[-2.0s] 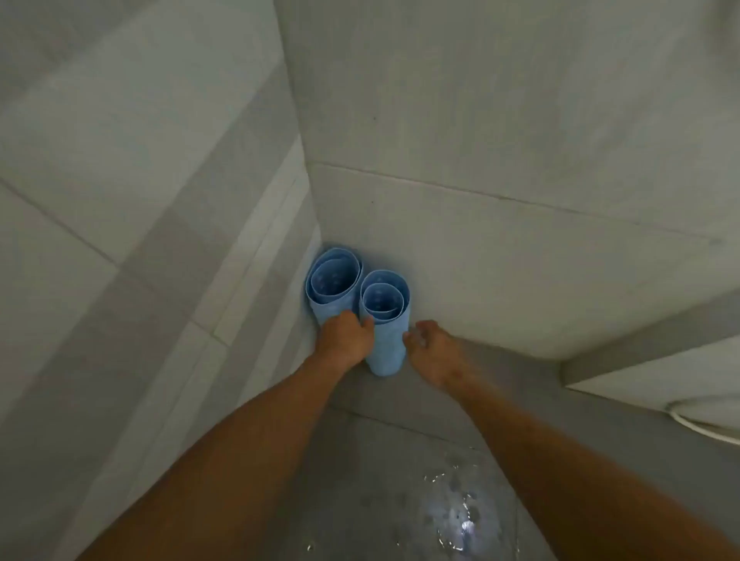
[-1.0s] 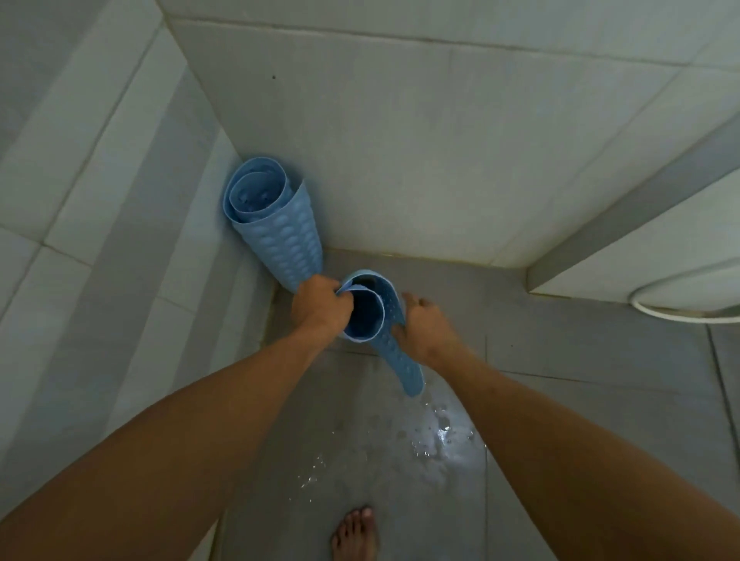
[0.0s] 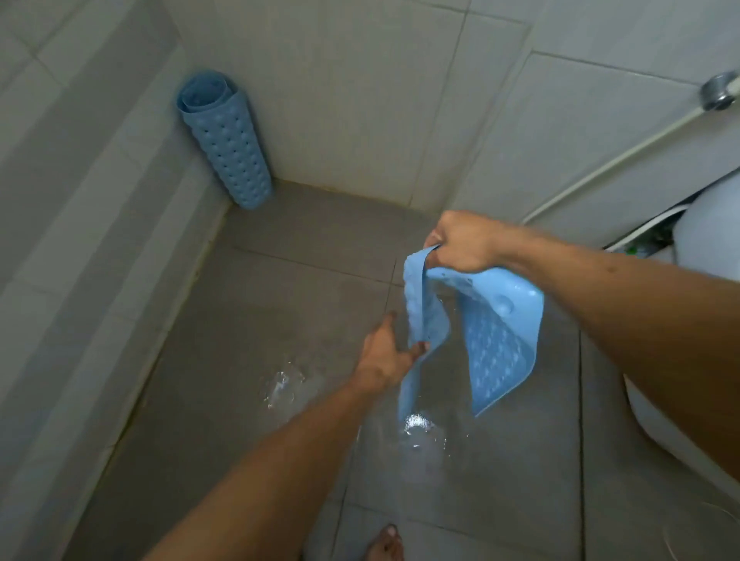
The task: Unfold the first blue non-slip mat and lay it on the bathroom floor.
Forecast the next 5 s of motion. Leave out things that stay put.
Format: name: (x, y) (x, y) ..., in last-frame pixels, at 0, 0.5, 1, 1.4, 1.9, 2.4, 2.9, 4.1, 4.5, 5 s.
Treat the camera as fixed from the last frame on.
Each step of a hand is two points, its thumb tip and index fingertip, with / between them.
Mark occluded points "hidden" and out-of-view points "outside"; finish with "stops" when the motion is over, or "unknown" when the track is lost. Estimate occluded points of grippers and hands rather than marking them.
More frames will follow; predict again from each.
blue non-slip mat: (457, 303) (480, 255) (376, 311) (393, 303) (407, 259) (385, 310) (383, 316) (385, 308) stops
left hand: (430, 344)/(398, 316) (358, 303)/(351, 282) (242, 254)/(244, 252) (255, 241)/(264, 229) (280, 264)/(294, 250) (286, 339)/(298, 318) (291, 349)/(306, 328) (343, 268)/(333, 246) stops
right hand: (431, 260)/(448, 267) (458, 166)/(482, 176) (524, 332)/(528, 320) (526, 299)/(519, 293) (529, 304)/(516, 288) (468, 380)/(462, 375) (461, 389)/(465, 381) (363, 270)/(375, 258) stops

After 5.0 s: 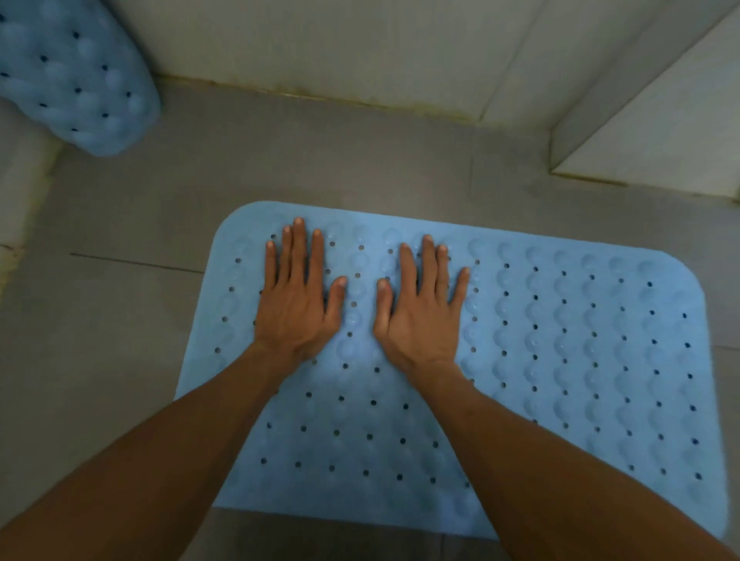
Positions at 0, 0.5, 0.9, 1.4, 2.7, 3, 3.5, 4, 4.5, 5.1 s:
left hand: (340, 281)/(315, 233) (343, 279)/(315, 231) (428, 283)/(389, 237) (587, 308)/(544, 265) (471, 337)/(448, 299) (402, 361)/(371, 326) (417, 350)/(382, 307) (420, 346)/(387, 300) (363, 353)/(330, 300) (292, 417)/(228, 321)
right hand: (387, 283)/(412, 248) (391, 283)/(412, 245) (551, 314)/(558, 274) (617, 309)/(632, 274) (606, 329)/(628, 302) (466, 372)/(494, 336) (468, 357)/(496, 328) (460, 352)/(498, 314) (460, 355)/(494, 314) (457, 394)/(474, 304)

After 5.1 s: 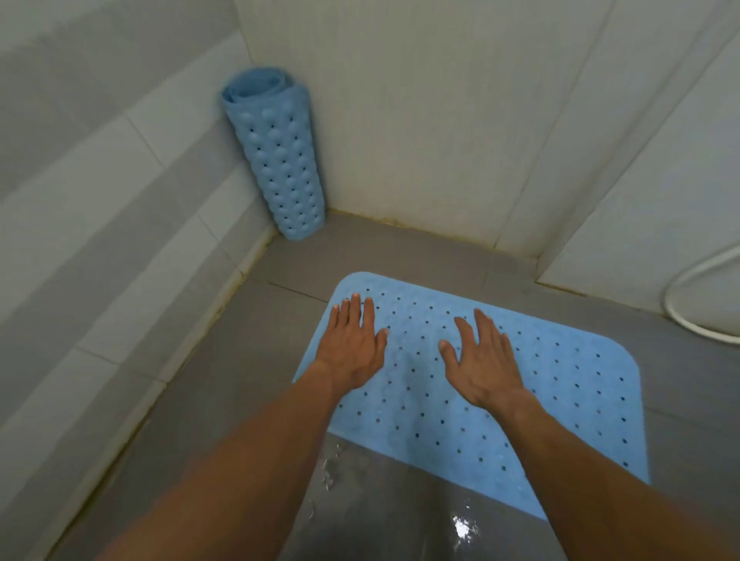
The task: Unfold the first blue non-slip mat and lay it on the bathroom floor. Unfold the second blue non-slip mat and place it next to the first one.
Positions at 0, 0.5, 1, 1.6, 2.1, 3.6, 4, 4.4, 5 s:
blue non-slip mat: (277, 153) (277, 153) (277, 153) (291, 166) (339, 225) (476, 546) outside (430, 524) (410, 523)
left hand: (383, 329)/(366, 296) (290, 171)/(269, 125) (224, 129)/(222, 79) (224, 145)/(236, 127) (283, 157)/(308, 125) (142, 541)/(163, 482) (312, 476)/(283, 449) (347, 393)/(340, 385) (407, 456)/(405, 409)
right hand: (444, 338)/(460, 314) (420, 140)/(441, 112) (285, 129)/(297, 90) (272, 118)/(283, 111) (345, 122)/(348, 98) outside outside/(675, 555) (586, 474)/(596, 457) (502, 482)/(518, 450)

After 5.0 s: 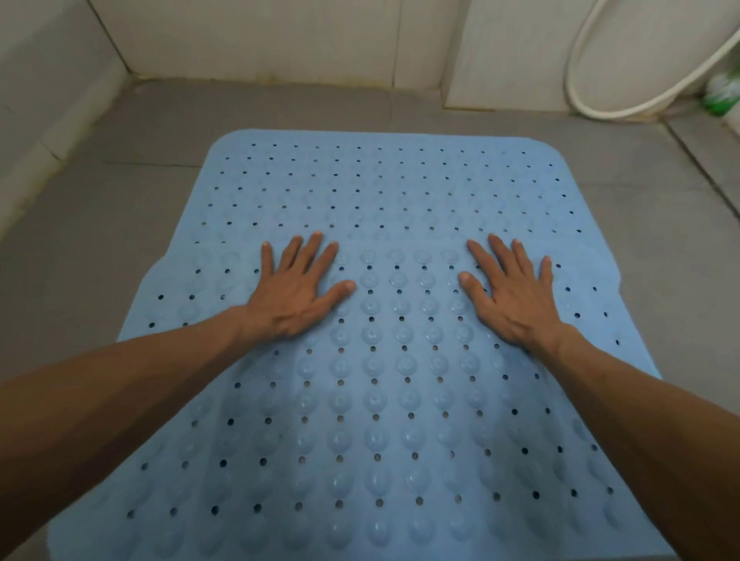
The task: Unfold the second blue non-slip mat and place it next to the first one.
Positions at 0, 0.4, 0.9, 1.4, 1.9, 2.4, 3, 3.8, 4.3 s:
blue non-slip mat: (376, 387) (374, 445) (378, 464) (386, 453) (404, 453) (404, 462) stops
left hand: (347, 282)/(332, 239) (347, 344)/(332, 288) (351, 357)/(337, 300) (357, 360)/(339, 302) (361, 345)/(347, 290) (353, 336)/(338, 287) (247, 337)/(223, 288) (259, 337)/(234, 289) (258, 343)/(241, 299)
right hand: (466, 277)/(473, 244) (478, 335)/(489, 294) (494, 353)/(503, 311) (499, 354)/(507, 311) (479, 326)/(485, 285) (472, 321)/(481, 281) (295, 338)/(321, 296) (304, 339)/(343, 304) (305, 338)/(340, 306)

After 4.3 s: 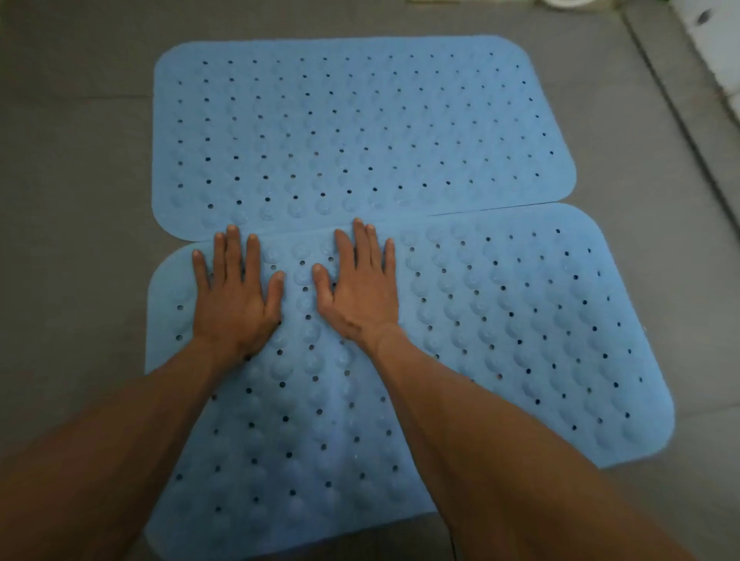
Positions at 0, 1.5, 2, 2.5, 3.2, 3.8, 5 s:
left hand: (278, 276)/(248, 238) (480, 235)/(439, 206) (425, 271)/(396, 243) (388, 344)/(342, 309) (384, 344)/(342, 308) (443, 336)/(362, 294) unknown
right hand: (321, 266)/(344, 232) (510, 234)/(525, 199) (514, 269)/(528, 237) (427, 337)/(441, 296) (420, 338)/(436, 301) (512, 326)/(499, 277) unknown

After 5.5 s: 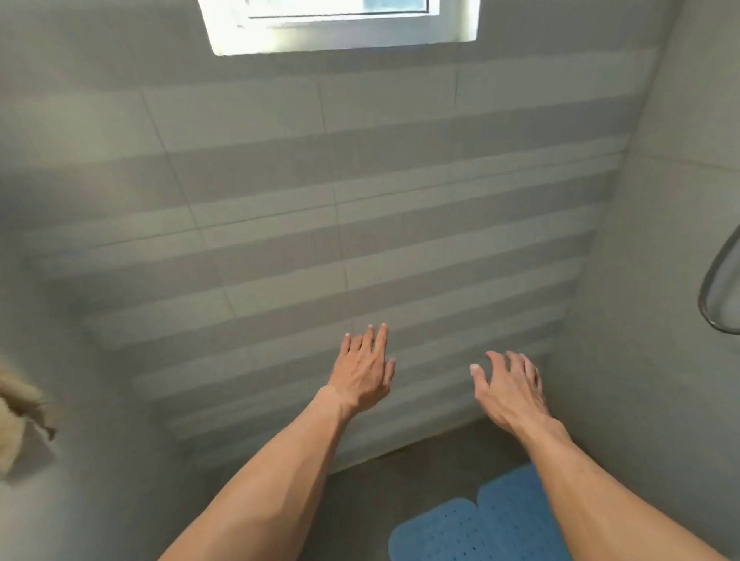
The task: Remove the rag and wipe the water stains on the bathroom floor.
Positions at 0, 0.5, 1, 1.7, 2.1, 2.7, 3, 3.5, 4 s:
brown rag: (18, 419) (18, 419) (12, 398) (40, 349) (193, 292) (384, 360) (404, 420) (375, 503) (391, 499)
left hand: (391, 357)/(381, 322) (125, 303)/(92, 264) outside outside (90, 273)/(90, 276) (342, 319)/(346, 324) (376, 374)/(379, 380) (372, 453)/(374, 451) (393, 474)/(395, 466)
right hand: (476, 368)/(491, 355) (249, 278)/(266, 259) outside outside (181, 253)/(187, 250) (398, 340)/(399, 338) (419, 405)/(419, 405) (392, 493)/(390, 495) (397, 496)/(402, 491)

